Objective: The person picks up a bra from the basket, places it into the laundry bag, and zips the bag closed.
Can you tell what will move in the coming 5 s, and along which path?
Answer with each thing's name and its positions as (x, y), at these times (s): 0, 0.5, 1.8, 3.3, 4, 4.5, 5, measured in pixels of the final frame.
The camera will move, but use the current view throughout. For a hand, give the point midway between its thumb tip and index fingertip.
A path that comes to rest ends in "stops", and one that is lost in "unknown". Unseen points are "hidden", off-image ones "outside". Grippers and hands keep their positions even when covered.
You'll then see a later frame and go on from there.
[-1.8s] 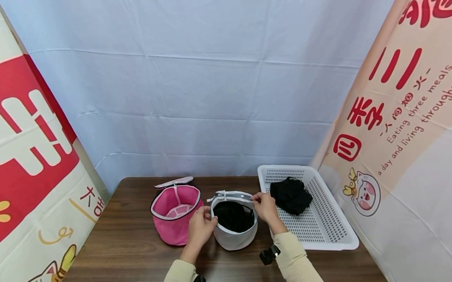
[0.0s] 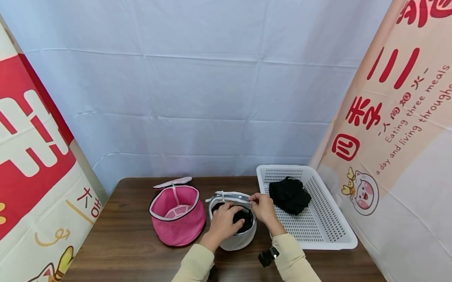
left hand: (248, 213) (250, 217) (250, 223) (249, 222) (240, 213) (234, 209) (227, 207)

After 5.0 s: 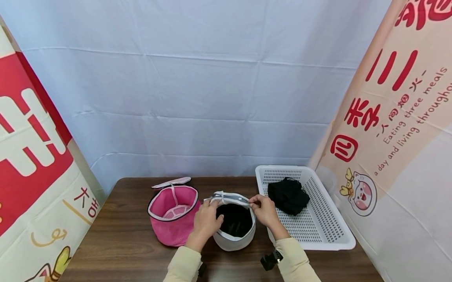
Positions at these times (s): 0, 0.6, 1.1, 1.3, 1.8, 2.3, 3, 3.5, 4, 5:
left hand: (226, 208) (217, 207) (215, 209) stops
right hand: (255, 203) (255, 204) (256, 205) (256, 205) (255, 206) (256, 199) (257, 199) (255, 196) stops

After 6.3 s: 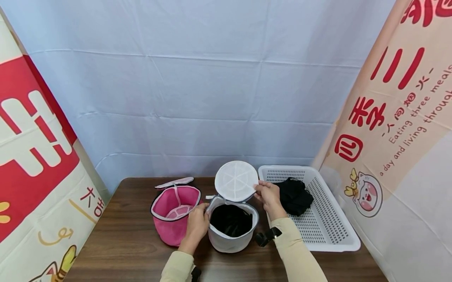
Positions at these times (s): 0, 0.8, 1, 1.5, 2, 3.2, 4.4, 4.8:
right hand: (260, 184) (262, 181) (263, 180) (265, 179) (264, 181) (265, 190) (264, 199) (264, 203)

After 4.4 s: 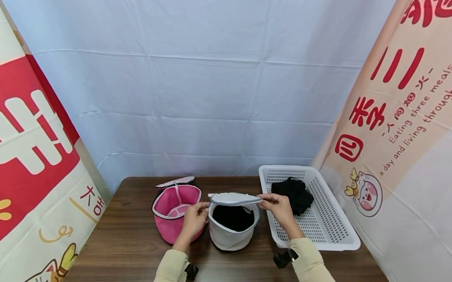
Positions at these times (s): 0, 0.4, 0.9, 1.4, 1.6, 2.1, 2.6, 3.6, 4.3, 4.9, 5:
right hand: (265, 198) (265, 202) (265, 204) (262, 208) (262, 210) (263, 211) (261, 204) (256, 201) stops

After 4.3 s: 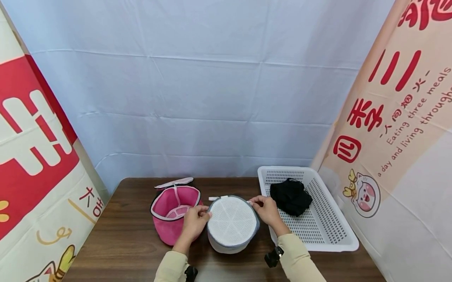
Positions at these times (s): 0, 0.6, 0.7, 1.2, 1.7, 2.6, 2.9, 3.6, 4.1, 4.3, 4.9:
left hand: (215, 211) (218, 204) (220, 202) (228, 197) (232, 198) (230, 202) (229, 203) (224, 204) (220, 204) (218, 204) (217, 206)
right hand: (256, 203) (256, 204) (256, 204) (256, 204) (255, 203) (254, 202) (253, 202) (256, 205) (260, 210) stops

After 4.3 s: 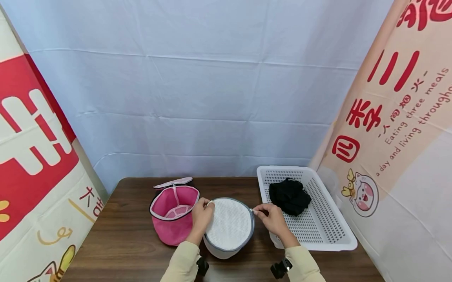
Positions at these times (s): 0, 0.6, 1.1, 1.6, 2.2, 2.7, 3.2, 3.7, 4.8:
left hand: (217, 204) (216, 206) (216, 207) (219, 202) (235, 197) (233, 196) (230, 200) (228, 202) (219, 203)
right hand: (260, 211) (260, 211) (258, 211) (257, 209) (255, 207) stops

